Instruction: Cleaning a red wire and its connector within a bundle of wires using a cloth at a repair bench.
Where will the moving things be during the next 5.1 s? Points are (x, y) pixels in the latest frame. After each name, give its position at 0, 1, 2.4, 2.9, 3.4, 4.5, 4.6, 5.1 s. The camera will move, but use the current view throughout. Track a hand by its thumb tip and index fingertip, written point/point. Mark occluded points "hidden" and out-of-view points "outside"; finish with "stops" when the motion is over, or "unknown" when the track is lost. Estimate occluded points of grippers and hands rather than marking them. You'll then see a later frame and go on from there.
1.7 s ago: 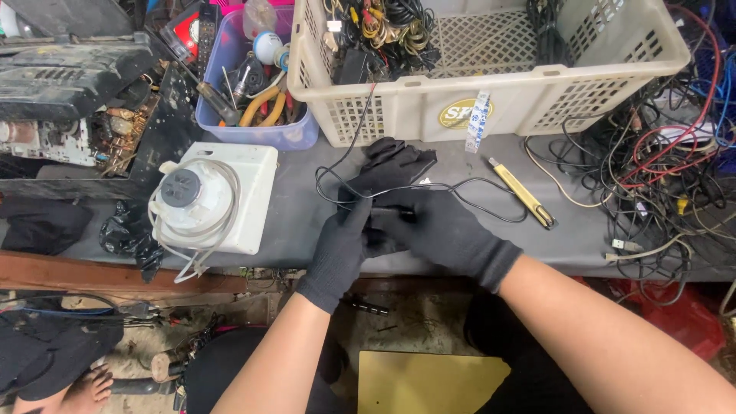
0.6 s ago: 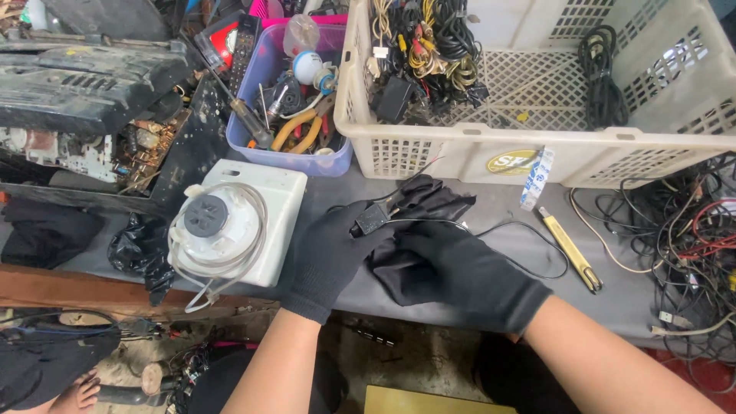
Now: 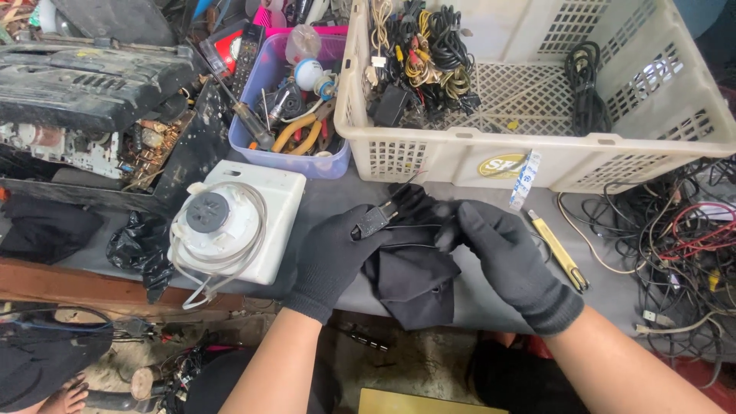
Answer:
black cloth: (414, 265) (472, 258) (488, 272) (493, 266) (489, 271) (487, 279) (495, 271) (494, 274)
black two-pin plug with thin wire: (374, 220) (382, 228) (384, 246) stops
left hand: (386, 230)/(375, 213) (393, 235)/(388, 215) (388, 251)/(393, 236) (392, 248)/(392, 237) (390, 246)/(386, 245) (390, 247)/(385, 249) (395, 247)/(388, 249) (396, 250)/(391, 246)
right hand: (449, 210)/(434, 214) (513, 196)/(491, 193) (395, 268)/(392, 249) (393, 251)/(395, 238) (392, 250)/(393, 238) (390, 252)/(392, 240) (395, 240)/(399, 231) (400, 237)/(401, 230)

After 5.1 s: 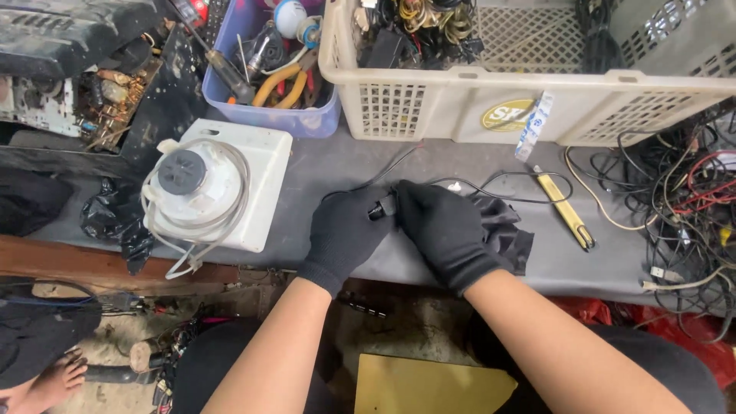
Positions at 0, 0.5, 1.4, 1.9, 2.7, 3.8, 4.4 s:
black cloth: (499, 230) (497, 234) (449, 249) (449, 245) (423, 234) (424, 236) (421, 224)
black two-pin plug with thin wire: (382, 207) (379, 209) (388, 202) (397, 194) (384, 194) (405, 198) (385, 174)
left hand: (394, 209)/(388, 206) (393, 211)/(385, 209) (395, 212)/(396, 178) (404, 209)/(406, 174) (398, 202)/(391, 173) (413, 210)/(407, 177) (383, 168)/(388, 180)
right hand: (397, 196)/(399, 188) (395, 207)/(395, 196) (434, 196)/(432, 173) (435, 185)/(423, 167) (412, 165)/(427, 146) (429, 168)/(424, 204) (410, 154)/(415, 155)

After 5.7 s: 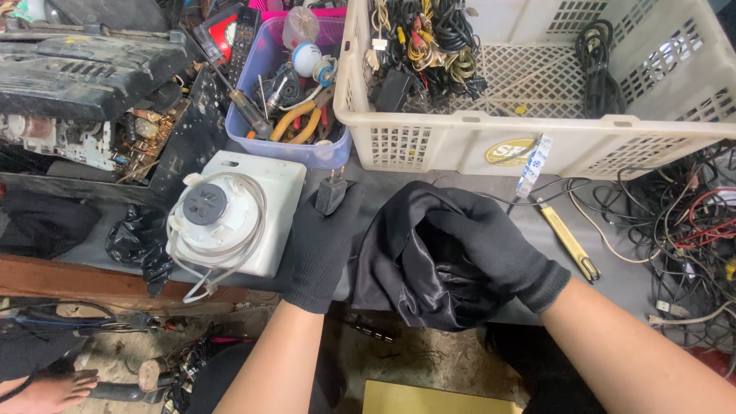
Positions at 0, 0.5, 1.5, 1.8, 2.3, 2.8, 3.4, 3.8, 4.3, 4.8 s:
black two-pin plug with thin wire: (331, 194) (377, 214) (370, 211) (353, 199) (363, 211) (393, 234) (380, 202) (388, 204) (385, 218) (380, 219)
left hand: (396, 209)/(381, 202) (415, 218)/(400, 211) (406, 211)/(385, 199) (379, 197)/(364, 198) (403, 211)/(387, 216) (426, 233)/(411, 224) (392, 198)/(399, 196) (381, 194)/(393, 206) (393, 222)/(387, 200) (393, 227)/(385, 211)
right hand: (424, 211)/(414, 201) (414, 198)/(409, 190) (433, 206)/(425, 193) (419, 218)/(418, 175) (397, 194)/(374, 200) (427, 182)/(411, 205) (432, 183)/(422, 180) (424, 207)/(410, 180) (408, 222)/(402, 201) (385, 230)/(388, 212)

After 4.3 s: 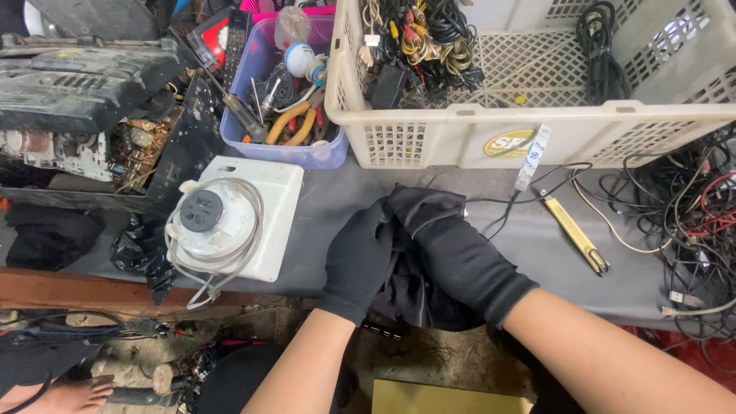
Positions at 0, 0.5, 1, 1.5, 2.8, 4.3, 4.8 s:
left hand: (393, 220)/(386, 198) (393, 226)/(385, 209) (399, 215)/(395, 203) (396, 216)/(390, 204) (394, 219)/(398, 196) (395, 224)/(397, 207) (389, 224)/(397, 213)
right hand: (407, 220)/(400, 198) (385, 229)/(387, 211) (394, 230)/(393, 209) (393, 216)/(390, 207) (409, 229)/(410, 225) (416, 240)/(421, 233) (414, 246)/(419, 235)

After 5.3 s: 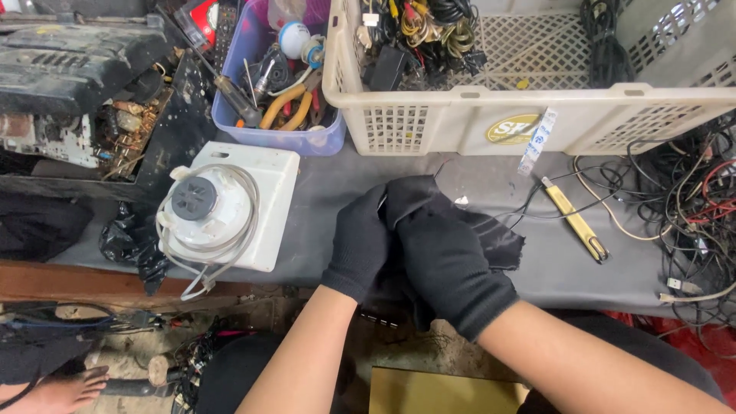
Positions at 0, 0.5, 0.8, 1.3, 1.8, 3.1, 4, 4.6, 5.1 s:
black cloth: (408, 230) (409, 229) (410, 230) (414, 234) (412, 230) (431, 253) (424, 252) (414, 254) (407, 252)
black two-pin plug with thin wire: (383, 205) (384, 202) (384, 204) (388, 208) (383, 198) (398, 204) (386, 203) (382, 202) (379, 203)
left hand: (387, 204)/(395, 184) (392, 196)/(394, 198) (393, 197)/(397, 190) (403, 202)/(399, 201) (399, 196)/(392, 186) (413, 200)/(407, 189) (394, 212)/(387, 181) (399, 209)/(389, 182) (396, 212)/(393, 184)
right hand: (410, 234)/(410, 220) (408, 222)/(406, 210) (409, 232)/(408, 218) (409, 218)/(411, 206) (400, 224)/(400, 213) (429, 196)/(419, 183) (407, 219)/(409, 215) (406, 220)/(417, 209) (414, 235)/(425, 228)

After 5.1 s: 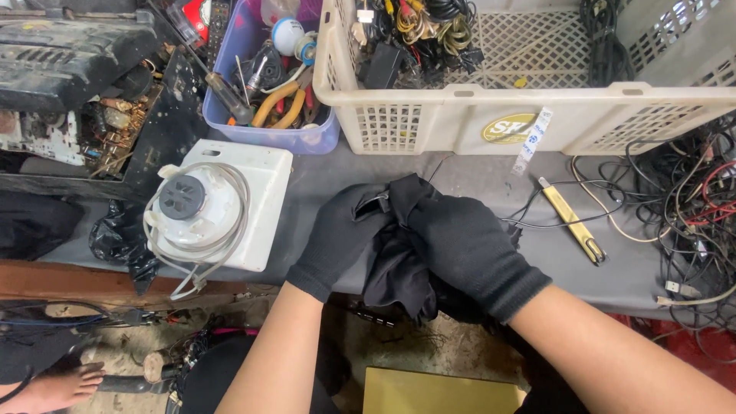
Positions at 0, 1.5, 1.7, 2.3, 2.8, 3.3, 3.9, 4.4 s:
black cloth: (400, 255) (405, 253) (405, 258) (402, 256) (406, 260) (416, 255) (426, 241) (414, 253)
left hand: (389, 214)/(386, 185) (393, 217)/(403, 192) (393, 213)/(400, 187) (395, 214)/(400, 188) (401, 212)/(398, 190) (402, 210)/(400, 187) (395, 209)/(396, 181) (388, 214)/(388, 190)
right hand: (407, 238)/(418, 231) (409, 226)/(415, 222) (407, 228)/(418, 226) (398, 218)/(406, 218) (404, 206)/(405, 207) (409, 210)/(408, 216) (393, 224)/(401, 232) (382, 206)/(388, 201)

